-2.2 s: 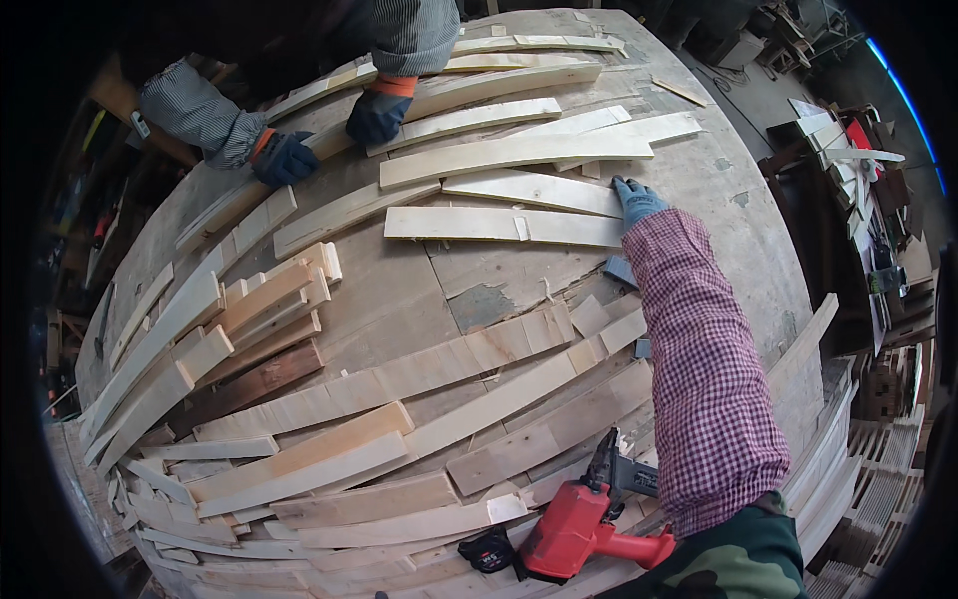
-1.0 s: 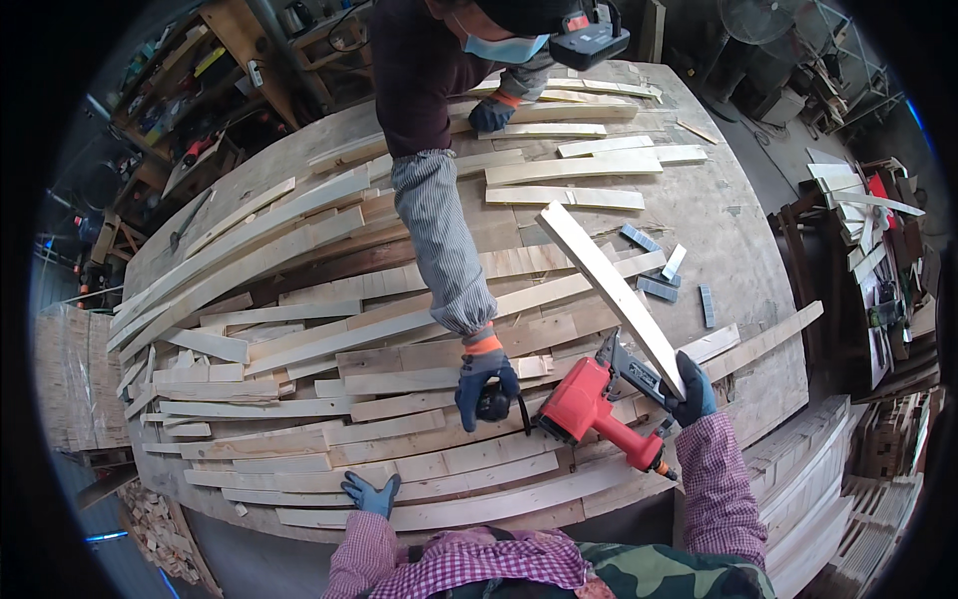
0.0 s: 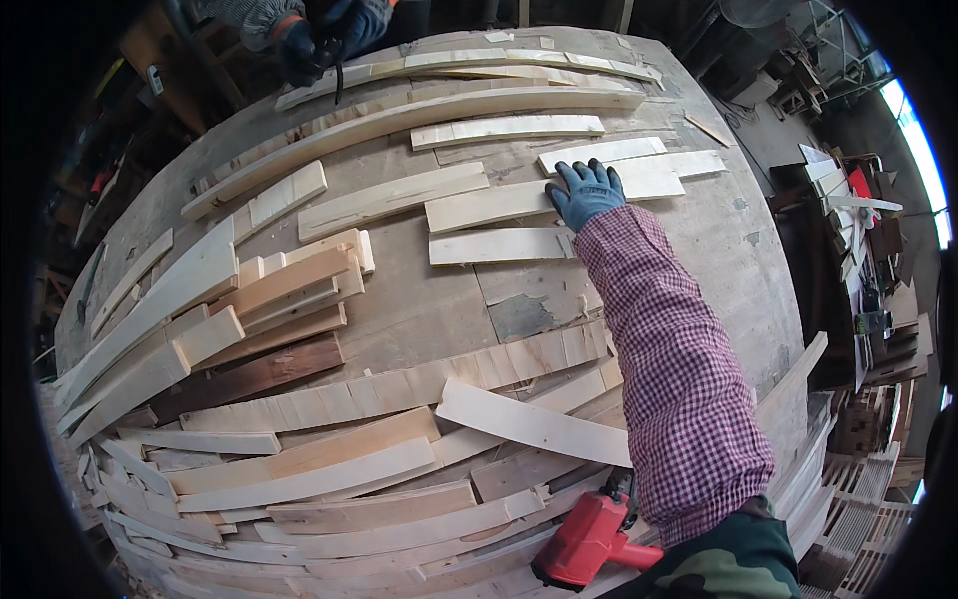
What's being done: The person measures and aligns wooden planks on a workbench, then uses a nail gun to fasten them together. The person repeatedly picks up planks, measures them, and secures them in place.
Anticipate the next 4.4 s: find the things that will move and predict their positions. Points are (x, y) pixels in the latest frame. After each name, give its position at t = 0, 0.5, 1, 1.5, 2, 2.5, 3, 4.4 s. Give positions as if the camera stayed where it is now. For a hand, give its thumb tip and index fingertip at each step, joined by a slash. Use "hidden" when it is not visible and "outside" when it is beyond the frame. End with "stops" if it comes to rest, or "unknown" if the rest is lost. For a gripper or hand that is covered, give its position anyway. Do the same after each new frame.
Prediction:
medium pale wooden plank: (545, 196) (554, 280) stops
smooth whitish wooden plank: (681, 165) (654, 166) (682, 228) (472, 531) outside outside outside outside
left hand: (381, 585)/(324, 598) (377, 585)/(327, 595) (389, 585)/(329, 596) outside/(329, 591) outside outside outside outside
right hand: (551, 189)/(565, 164) (592, 188)/(621, 167) (695, 312)/(703, 272) outside outside outside outside outside

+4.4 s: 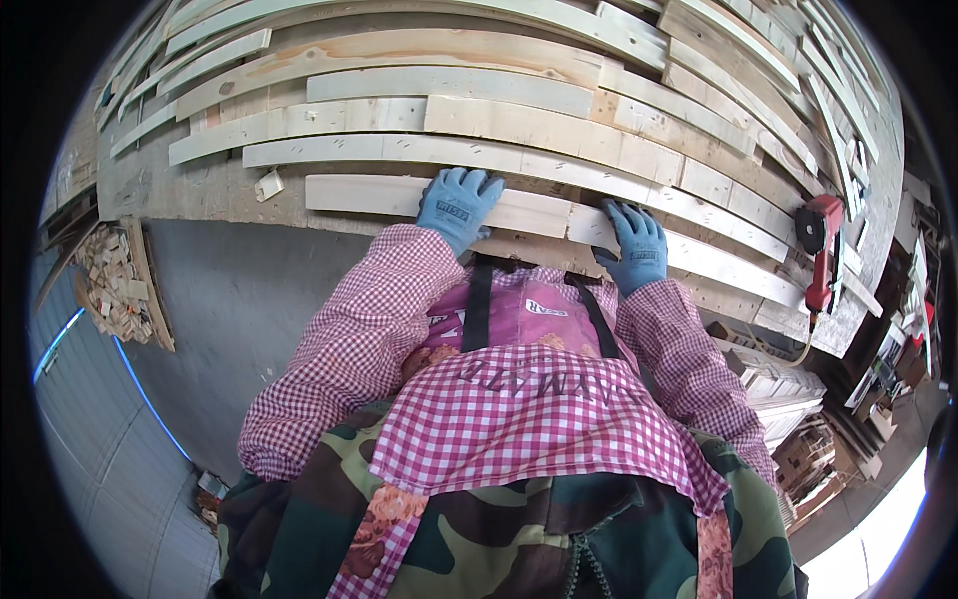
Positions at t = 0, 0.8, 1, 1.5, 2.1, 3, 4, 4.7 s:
left hand: (482, 231)/(496, 182) (471, 228)/(492, 179) (473, 227)/(493, 179) (476, 228)/(493, 179) (497, 231)/(503, 182) (506, 225)/(512, 186) (473, 235)/(475, 185) (483, 242)/(483, 190)
right hand: (596, 249)/(606, 199) (569, 245)/(578, 194) (561, 237)/(568, 193) (563, 238)/(567, 193) (565, 240)/(572, 194) (565, 240)/(569, 194) (788, 259)/(820, 262) (823, 250)/(832, 250)

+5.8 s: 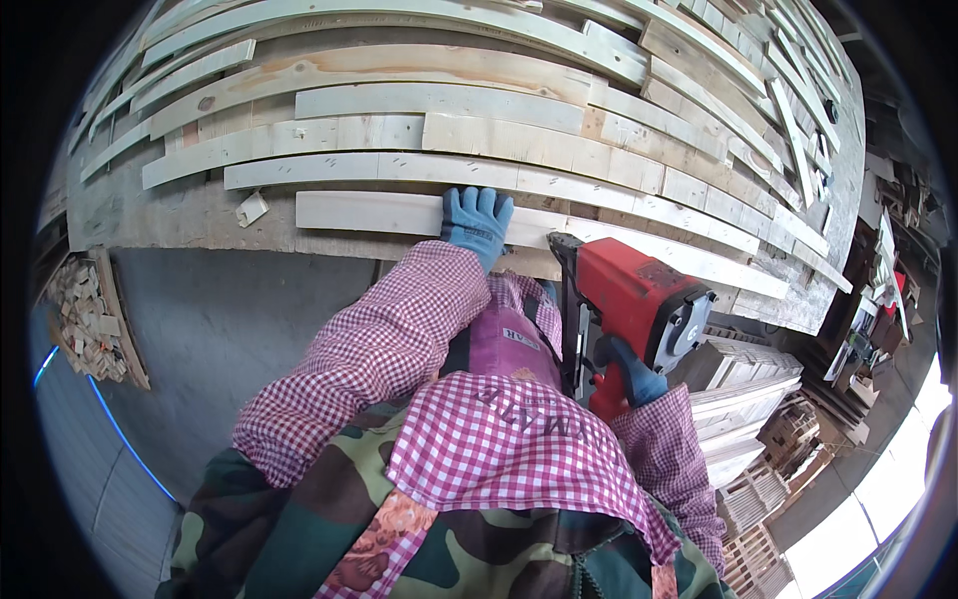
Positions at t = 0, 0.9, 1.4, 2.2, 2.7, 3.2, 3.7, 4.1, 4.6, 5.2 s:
smooth whitish wooden plank: (427, 216) (433, 218) (431, 222) (425, 228) (423, 224) (423, 220) (432, 221) (471, 238) (428, 196) (373, 203)
long nailed wooden plank: (659, 252) (659, 252) (659, 252) (659, 252) (659, 252) (659, 252) (659, 252) (667, 254) (627, 231) (619, 227)
red pneumatic nail gun: (626, 307) (617, 329) (601, 338) (535, 322) (476, 291) (476, 299) (559, 364) (614, 390) (629, 361) (522, 279)
left hand: (494, 228)/(500, 199) (403, 242)/(407, 188) (392, 242)/(391, 194) (395, 255)/(379, 196) (397, 246)/(383, 198) (397, 244)/(382, 195) (418, 258)/(412, 192) (401, 247)/(394, 233) (413, 195)/(397, 185) (383, 231)/(377, 177)
right hand: (603, 344)/(610, 323) (590, 344)/(596, 325) (570, 343)/(576, 323) (525, 332)/(531, 300) (494, 323)/(493, 285) (494, 321)/(492, 280) (539, 385)/(568, 344) (574, 401)/(595, 389) (598, 381)/(615, 353) (531, 295)/(536, 259)

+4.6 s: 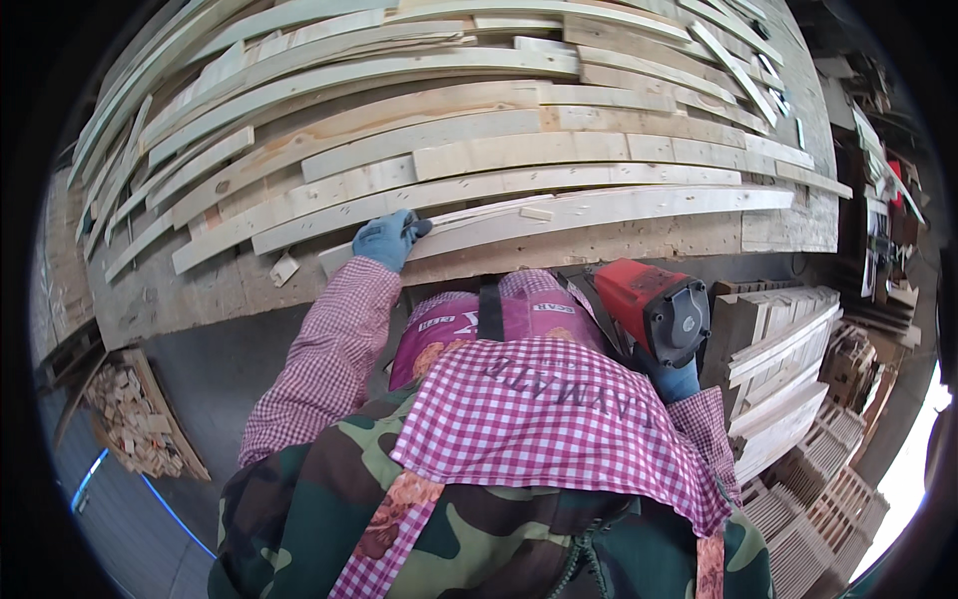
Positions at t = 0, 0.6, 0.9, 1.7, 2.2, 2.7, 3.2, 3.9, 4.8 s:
smooth whitish wooden plank: (434, 228) (386, 245) (387, 246) (333, 261) (348, 256) stops
long nailed wooden plank: (614, 205) (601, 203) (602, 203) (566, 213) (557, 212) (579, 209) (605, 208) (637, 206) (637, 206)
red pneumatic nail gun: (647, 307) (532, 256) (524, 251) (627, 249) (630, 255) (700, 235) (733, 230) (779, 233) (802, 234)
left hand: (420, 229)/(405, 225) (403, 268)/(385, 221) (400, 264)/(387, 223) (406, 268)/(391, 222) (471, 286)/(466, 223) (469, 273)/(461, 220) (584, 253)/(583, 211) (582, 258)/(567, 210) unknown
right hand: (631, 345)/(639, 315) (544, 280)/(540, 250) (534, 273)/(528, 236) (619, 272)/(620, 242) (616, 280)/(618, 249) (680, 264)/(680, 243) (701, 253)/(697, 224) (755, 258)/(758, 231) (780, 249)/(778, 252)

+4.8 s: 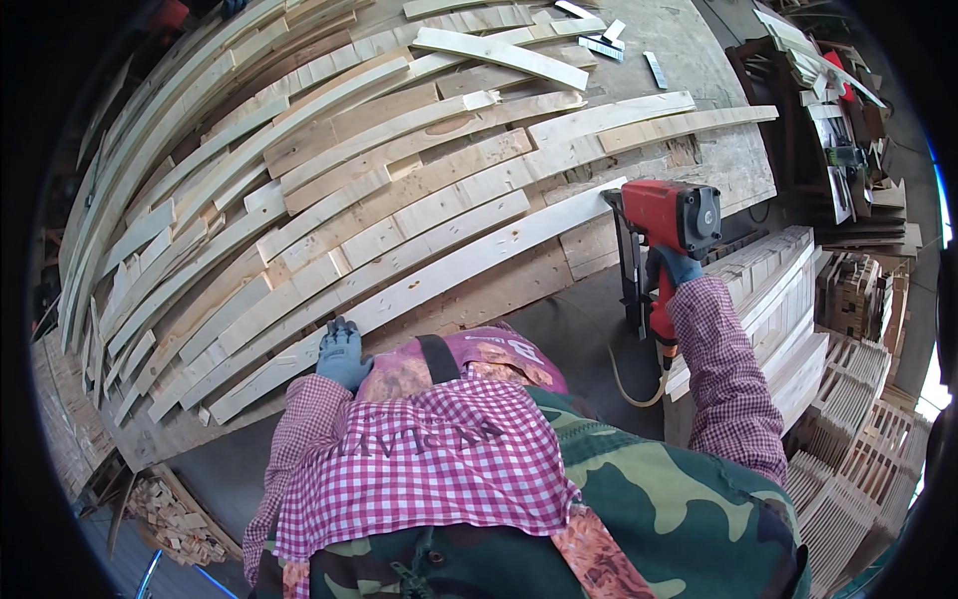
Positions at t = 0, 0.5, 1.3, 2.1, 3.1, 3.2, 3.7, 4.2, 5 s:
smooth whitish wooden plank: (228, 406) (228, 406) (228, 406) (241, 415) (216, 415) (217, 423) (215, 442) (204, 437) (154, 375)
long nailed wooden plank: (412, 289) (412, 289) (412, 289) (412, 305) (333, 380) (332, 385) (303, 414) (275, 434) (242, 446)
red pneumatic nail gun: (663, 225) (661, 238) (638, 117) (626, 147) stops
right hand: (647, 251)/(647, 255) (646, 264)/(645, 260) (651, 151)/(663, 127) (573, 261)/(576, 205) (555, 314)/(545, 271) (555, 315)/(537, 266) (506, 332)/(485, 298) (522, 355)/(504, 313) (521, 444)/(528, 407)

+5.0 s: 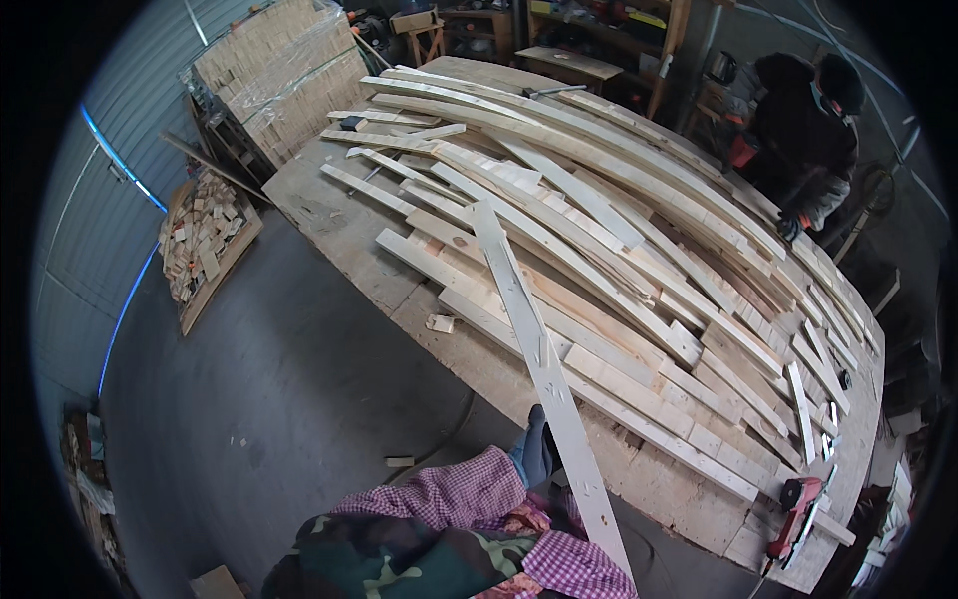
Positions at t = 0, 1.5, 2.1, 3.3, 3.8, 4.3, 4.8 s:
smooth whitish wooden plank: (498, 255) outside outside outside hidden hidden hidden
long nailed wooden plank: (566, 427) outside outside outside outside hidden hidden
left hand: (538, 408)/(569, 411) (639, 518)/(635, 525) (607, 521)/(610, 534) (591, 544)/(578, 547) (615, 541)/(605, 539) (542, 443)/(545, 446) (474, 426)/(481, 427)
right hand: outside/(649, 595) outside outside outside outside (651, 568)/(658, 566) (653, 479)/(678, 455)

